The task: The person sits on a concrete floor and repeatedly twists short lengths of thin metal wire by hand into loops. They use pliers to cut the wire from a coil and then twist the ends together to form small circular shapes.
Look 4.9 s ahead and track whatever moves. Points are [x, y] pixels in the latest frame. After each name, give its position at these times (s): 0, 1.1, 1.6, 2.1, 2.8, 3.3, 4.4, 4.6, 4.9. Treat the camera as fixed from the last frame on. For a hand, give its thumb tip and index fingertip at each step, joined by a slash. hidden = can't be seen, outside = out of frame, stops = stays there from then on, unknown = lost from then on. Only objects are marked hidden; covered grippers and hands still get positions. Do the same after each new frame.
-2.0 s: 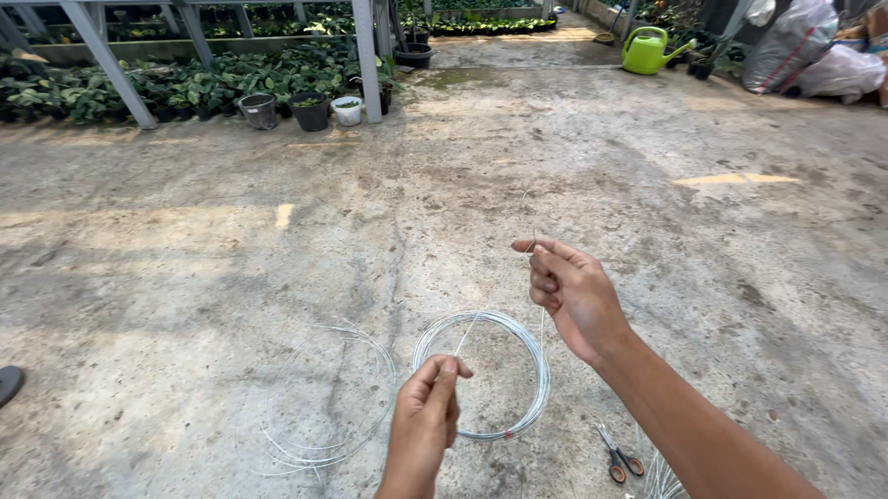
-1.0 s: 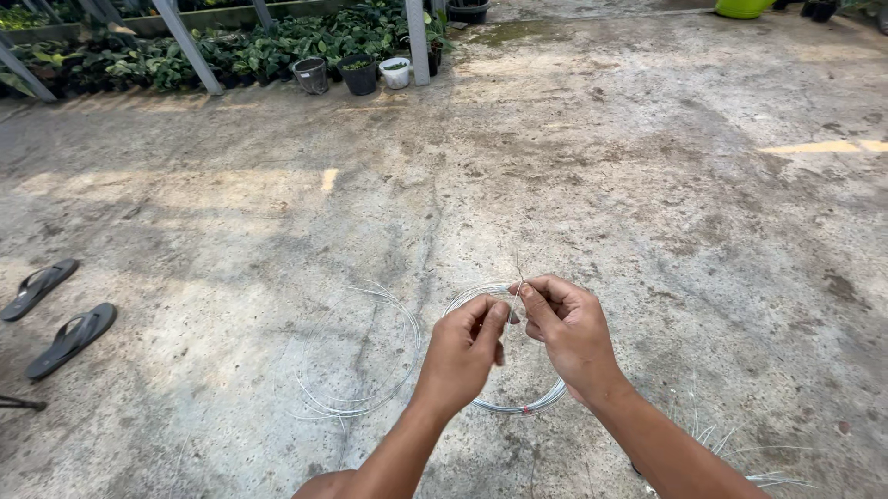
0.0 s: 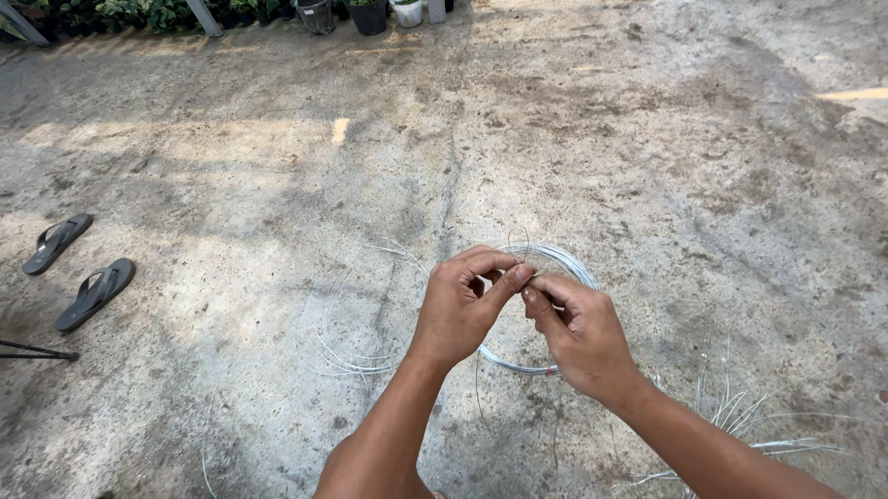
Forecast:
length of thin silver wire: [530, 277] [556, 308] [551, 307] [544, 306] [537, 302] [556, 307] [691, 226] [669, 251] [597, 279]
left hand: [526, 277]/[525, 274] [555, 314]/[553, 316] [556, 319]/[552, 315] [547, 311]/[547, 305] [539, 317]/[543, 321] [545, 335]/[547, 347] [457, 433]/[446, 457] [416, 334]/[415, 317] [582, 309]/[583, 306]
right hand: [524, 295]/[515, 298] [565, 269]/[566, 285] [562, 272]/[562, 292] [555, 281]/[540, 299] [535, 276]/[538, 289] [546, 272]/[553, 293] [692, 197]/[701, 225] [677, 211]/[687, 246] [605, 239]/[609, 271]

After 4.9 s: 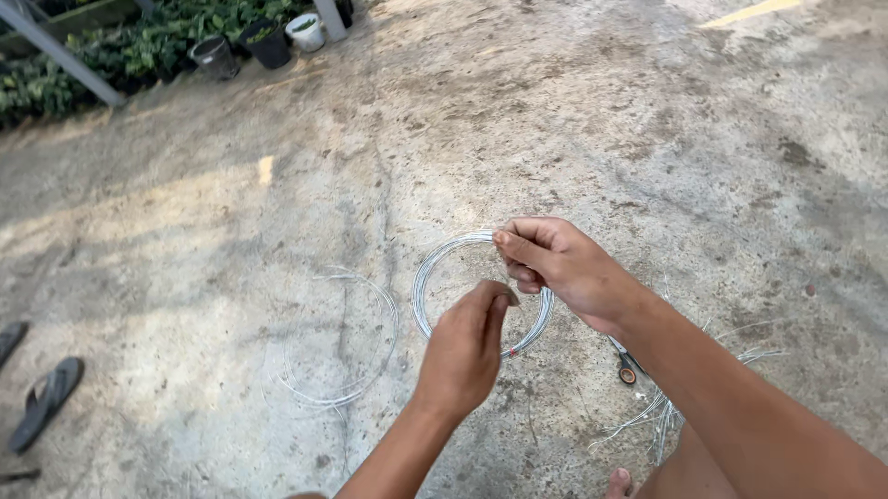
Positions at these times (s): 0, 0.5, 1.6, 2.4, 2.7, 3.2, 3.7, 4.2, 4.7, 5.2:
length of thin silver wire: [505, 270] [490, 286] [492, 287] [457, 289] [431, 300] [406, 305] [303, 265] [509, 323] [499, 321] [461, 311]
left hand: [501, 301]/[504, 297] [487, 294]/[498, 309] [478, 300]/[493, 319] [439, 274]/[449, 270] [379, 252]/[389, 246] [282, 248]/[292, 242] [279, 264]/[291, 260] [503, 321]/[508, 319] [491, 321]/[487, 301] [453, 293]/[457, 276]
right hand: [498, 232]/[511, 260] [495, 286]/[499, 308] [509, 290]/[516, 308] [471, 299]/[482, 323] [464, 340]/[476, 362] [517, 381]/[528, 400] [599, 322]/[604, 338] [503, 297]/[490, 287] [496, 301]/[495, 314] [473, 323]/[473, 339]

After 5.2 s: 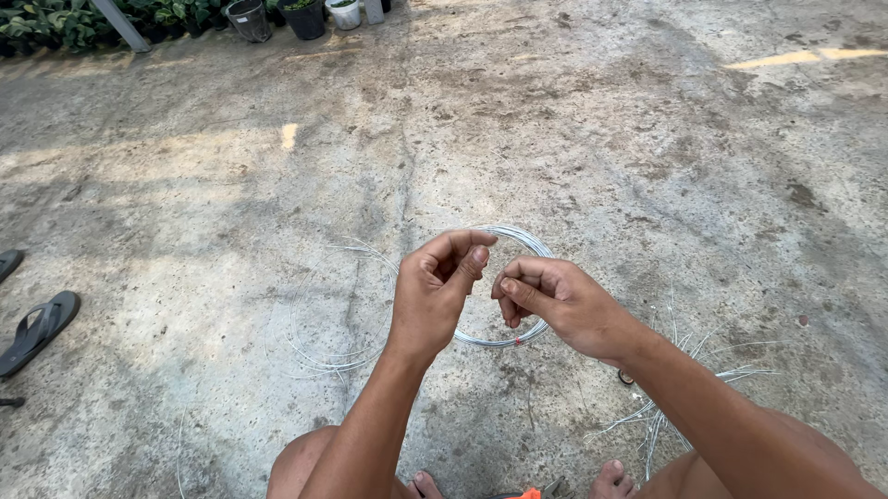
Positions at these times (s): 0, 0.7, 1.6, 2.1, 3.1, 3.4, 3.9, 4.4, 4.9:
length of thin silver wire: [493, 274] [491, 271] [502, 273] [585, 282] [580, 291] [593, 252] [537, 236] [524, 211] [509, 215]
left hand: [490, 255]/[493, 242] [475, 249]/[453, 230] [494, 254]/[487, 273] [454, 343]/[450, 347] [536, 345]/[533, 336] [575, 270]/[573, 264] [529, 215]/[526, 226] [511, 215]/[512, 217] [496, 206]/[502, 205]
right hand: [503, 287]/[498, 304] [507, 281]/[499, 281] [515, 278]/[509, 283] [723, 247]/[708, 256] [616, 252]/[612, 261] [606, 241]/[599, 243] [535, 220]/[533, 237] [530, 199]/[531, 202] [518, 221]/[511, 233]

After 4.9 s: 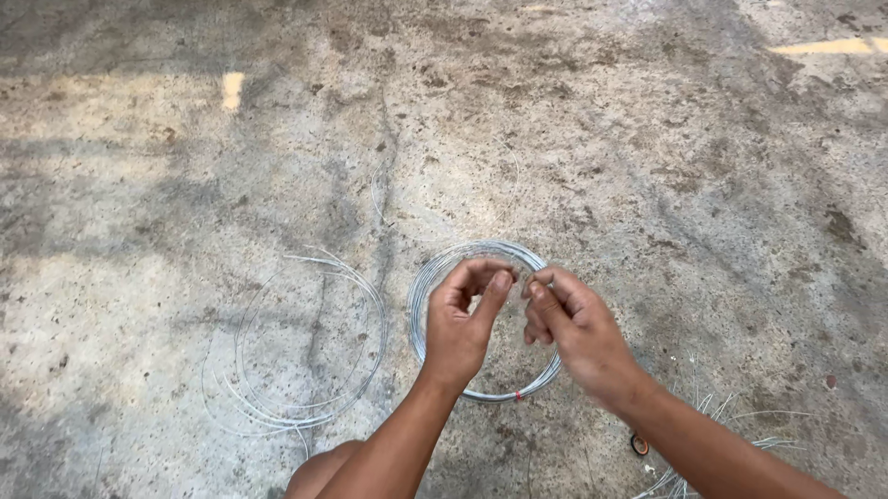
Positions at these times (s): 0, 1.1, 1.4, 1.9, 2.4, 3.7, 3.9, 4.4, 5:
length of thin silver wire: [522, 284] [566, 319] [595, 331] [573, 304] [575, 301] [576, 340] [570, 339] [563, 318] [553, 313]
left hand: [508, 277]/[514, 272] [564, 322]/[567, 340] [539, 320]/[550, 349] [562, 335]/[562, 349] [565, 334]/[566, 353] [533, 304]/[538, 270] [525, 298]/[526, 283] [524, 289]/[517, 278] [517, 272]/[503, 298]
right hand: [532, 290]/[521, 304] [634, 227]/[620, 234] [683, 195]/[661, 203] [622, 214]/[604, 221] [619, 224]/[601, 228] [556, 291]/[550, 315] [558, 291]/[540, 313] [564, 295]/[546, 316] [549, 311]/[551, 336]

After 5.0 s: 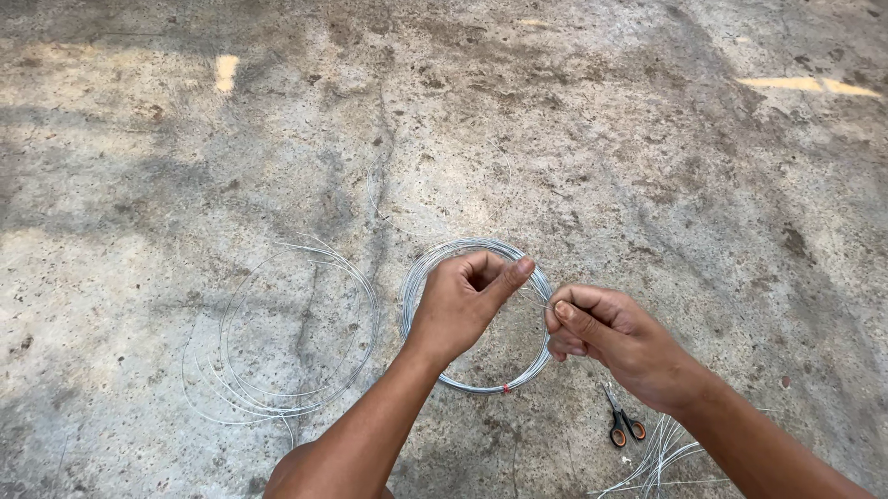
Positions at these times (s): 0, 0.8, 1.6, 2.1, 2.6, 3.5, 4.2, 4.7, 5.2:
length of thin silver wire: [562, 316] [557, 319] [565, 320] [593, 326] [564, 312] [574, 307] [568, 356] [553, 342] [550, 341]
left hand: [529, 274]/[511, 299] [529, 304]/[530, 304] [531, 316]/[539, 311] [544, 306]/[556, 309] [546, 300]/[524, 273] [553, 308]/[552, 299] [536, 330]/[547, 335] [526, 307]/[514, 343] [536, 330]/[532, 339]
right hand: [560, 313]/[559, 337] [546, 320]/[541, 342] [541, 317]/[540, 336] [564, 317]/[562, 345] [558, 306]/[551, 307] [573, 305]/[571, 333] [561, 368]/[575, 385] [550, 352]/[563, 374] [542, 351]/[551, 368]

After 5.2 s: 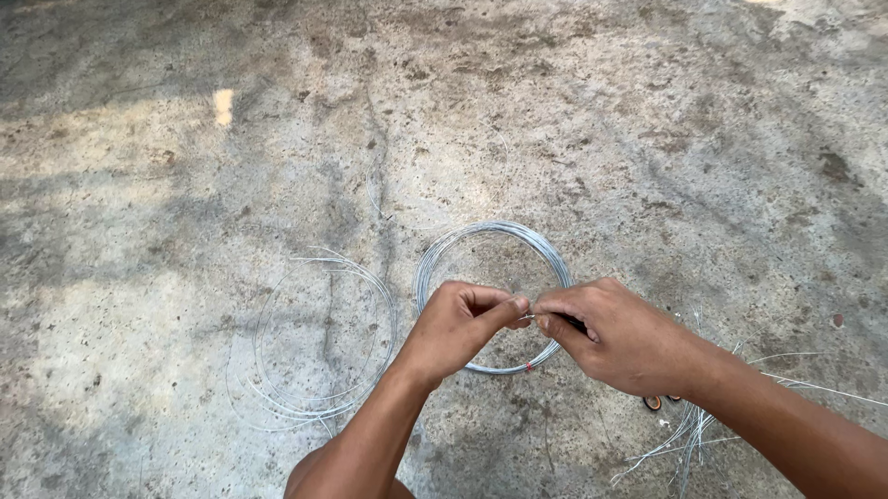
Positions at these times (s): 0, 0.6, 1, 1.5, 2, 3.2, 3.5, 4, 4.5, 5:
length of thin silver wire: [541, 316] [536, 298] [529, 300] [533, 301] [547, 302] [590, 323] [590, 319] [566, 320] [600, 319] [607, 314]
left hand: [526, 307]/[526, 316] [522, 299]/[523, 301] [522, 301]/[523, 302] [525, 315]/[527, 305] [526, 311]/[533, 307] [536, 307]/[535, 317] [542, 324]/[532, 312] [537, 330]/[538, 328] [489, 289]/[502, 317] [522, 309]/[536, 332]
right hand: [532, 328]/[545, 343] [533, 308]/[523, 315] [529, 320]/[533, 308] [540, 316]/[531, 317] [550, 311]/[555, 335] [552, 323]/[540, 308] [557, 319]/[543, 304] [563, 329]/[559, 341] [558, 318]/[547, 305] [545, 330]/[534, 309]

